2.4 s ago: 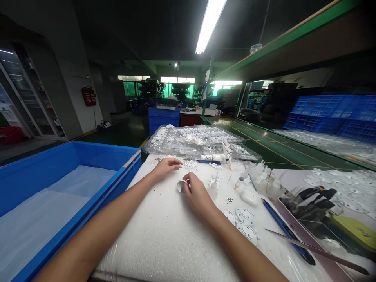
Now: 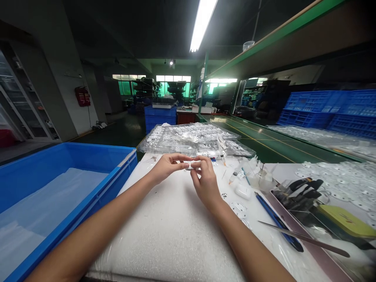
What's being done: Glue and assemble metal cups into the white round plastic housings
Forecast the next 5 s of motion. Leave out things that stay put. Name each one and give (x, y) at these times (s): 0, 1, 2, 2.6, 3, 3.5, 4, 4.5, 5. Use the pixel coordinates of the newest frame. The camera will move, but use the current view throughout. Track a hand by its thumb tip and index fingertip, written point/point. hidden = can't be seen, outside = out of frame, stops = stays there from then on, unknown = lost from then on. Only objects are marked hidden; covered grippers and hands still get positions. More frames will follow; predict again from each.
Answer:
white round plastic housing: (192, 165) (186, 165) (183, 170) (184, 178) (184, 179) (185, 180) (185, 180) (183, 178) (175, 169)
small translucent glue bottle: hidden hidden (208, 174) (214, 165) (208, 168) (206, 169) (207, 169) (211, 167) (196, 175)
left hand: (190, 165)/(191, 160) (187, 171)/(189, 166) (184, 170)/(181, 166) (186, 179)/(184, 174) (186, 180)/(184, 174) (186, 181)/(183, 175) (186, 181)/(184, 175) (184, 179)/(182, 174) (177, 170)/(173, 165)
right hand: (194, 169)/(192, 168) (191, 166)/(193, 165) (197, 174)/(203, 173) (210, 160)/(214, 157) (205, 166)/(210, 162) (203, 167)/(208, 163) (204, 167)/(208, 164) (208, 163)/(208, 160) (194, 178)/(201, 172)

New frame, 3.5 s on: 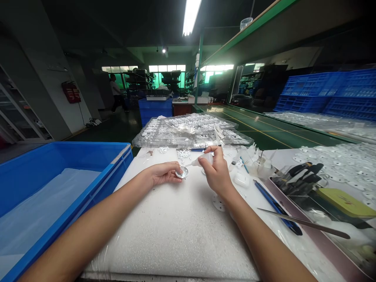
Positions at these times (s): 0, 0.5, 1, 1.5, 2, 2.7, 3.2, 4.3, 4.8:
white round plastic housing: (182, 172) (182, 173) (180, 171) (172, 162) (170, 158) (176, 162) (178, 163) stops
small translucent glue bottle: (204, 160) (204, 160) (208, 158) (193, 167) (193, 172) stops
thin applicator stick: hidden hidden hidden hidden hidden (279, 150) (188, 158) (199, 154) (275, 141)
left hand: (183, 173)/(181, 168) (183, 173)/(181, 168) (181, 172)/(179, 167) (174, 163)/(169, 159) (172, 158)/(167, 155) (177, 162)/(171, 157) (179, 164)/(175, 159) stops
right hand: (201, 158)/(206, 154) (201, 158)/(206, 154) (205, 154)/(205, 151) (192, 170)/(198, 164) (263, 142)/(267, 140) (281, 140)/(284, 138) (204, 159)/(202, 154) (222, 152)/(220, 150) (286, 138)/(284, 137)

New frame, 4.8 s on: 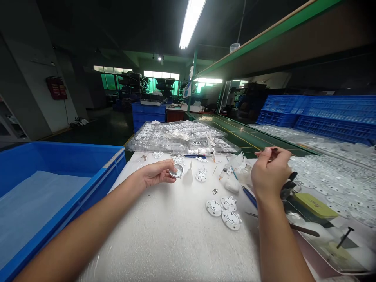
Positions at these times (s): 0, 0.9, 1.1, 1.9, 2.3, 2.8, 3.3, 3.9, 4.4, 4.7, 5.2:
white round plastic housing: (176, 171) (176, 172) (181, 171) (201, 160) (214, 155) (215, 154) (194, 169) (193, 171) (191, 171) (178, 155) (176, 161)
small translucent glue bottle: (188, 177) (188, 177) (188, 177) (188, 177) (188, 177) (188, 177) (188, 177) (188, 177) (188, 177) (188, 177) (209, 157)
left hand: (178, 172)/(171, 166) (178, 173)/(172, 167) (183, 174)/(178, 168) (180, 162)/(181, 153) (179, 171)/(179, 168) (179, 167)/(177, 168) (192, 163)/(193, 161) (190, 169)/(195, 170) (188, 175)/(194, 170) (179, 156)/(173, 152) (178, 160)/(172, 159)

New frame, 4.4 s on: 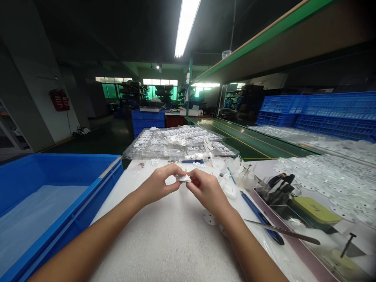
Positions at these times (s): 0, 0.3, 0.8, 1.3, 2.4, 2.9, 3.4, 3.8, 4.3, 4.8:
white round plastic housing: (184, 178) (171, 162) (170, 168) (180, 177) (183, 180) (182, 178) (158, 155) (159, 158) (161, 160) (167, 163)
small translucent glue bottle: (184, 189) (184, 189) (201, 164) (218, 174) (210, 173) (213, 172) (184, 184) (180, 193) stops
left hand: (181, 183)/(186, 177) (171, 164)/(166, 160) (171, 167)/(166, 166) (181, 177)/(177, 174) (186, 180)/(181, 177) (183, 178)/(179, 175) (158, 158)/(156, 154) (159, 160)/(156, 156) (161, 161)/(159, 158) (168, 164)/(164, 160)
right hand: (190, 182)/(186, 180) (189, 172)/(195, 163) (195, 166)/(199, 168) (216, 168)/(221, 167) (210, 168)/(214, 167) (213, 166)/(215, 165) (182, 185)/(191, 181) (187, 181)/(198, 183) (246, 167)/(250, 164) (263, 153)/(258, 151)

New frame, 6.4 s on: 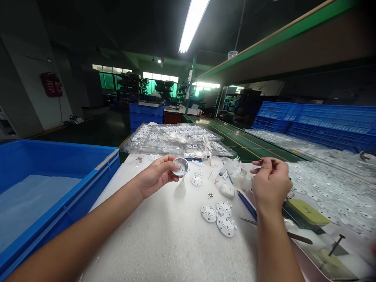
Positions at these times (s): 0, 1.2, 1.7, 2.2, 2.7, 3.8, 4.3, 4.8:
white round plastic housing: (180, 167) (185, 169) (190, 185) (190, 208) (192, 201) (192, 180) (193, 177) (195, 181)
left hand: (182, 166)/(176, 162) (186, 169)/(179, 163) (175, 165)/(185, 166) (201, 165)/(198, 162) (208, 170)/(202, 170) (191, 175)/(192, 177) (192, 184)/(193, 175) (192, 179)/(193, 181)
right hand: (267, 158)/(263, 158) (221, 168)/(222, 158) (195, 187)/(195, 183) (193, 208)/(196, 196) (196, 201)/(199, 191) (199, 183)/(196, 176) (199, 181)/(197, 174) (198, 182)/(196, 173)

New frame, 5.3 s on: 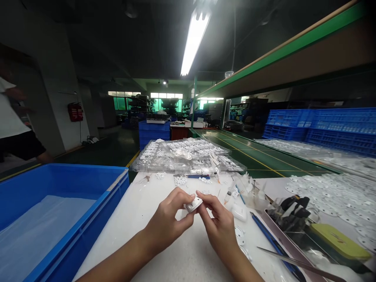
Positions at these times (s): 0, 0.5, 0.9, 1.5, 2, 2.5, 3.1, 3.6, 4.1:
white round plastic housing: (194, 204) (191, 205) (194, 204) (190, 205) (186, 205) (190, 206) (190, 207) stops
left hand: (191, 212)/(197, 203) (192, 209)/(193, 205) (192, 201)/(192, 200) (187, 210)/(186, 208) (183, 210)/(185, 207) (191, 199)/(190, 205) (190, 201)/(188, 205) (192, 212)/(187, 207) (188, 210)/(186, 209)
right hand: (200, 204)/(196, 194) (200, 202)/(195, 200) (200, 204)/(196, 201) (198, 204)/(194, 199) (196, 207)/(190, 200) (199, 208)/(192, 203) stops

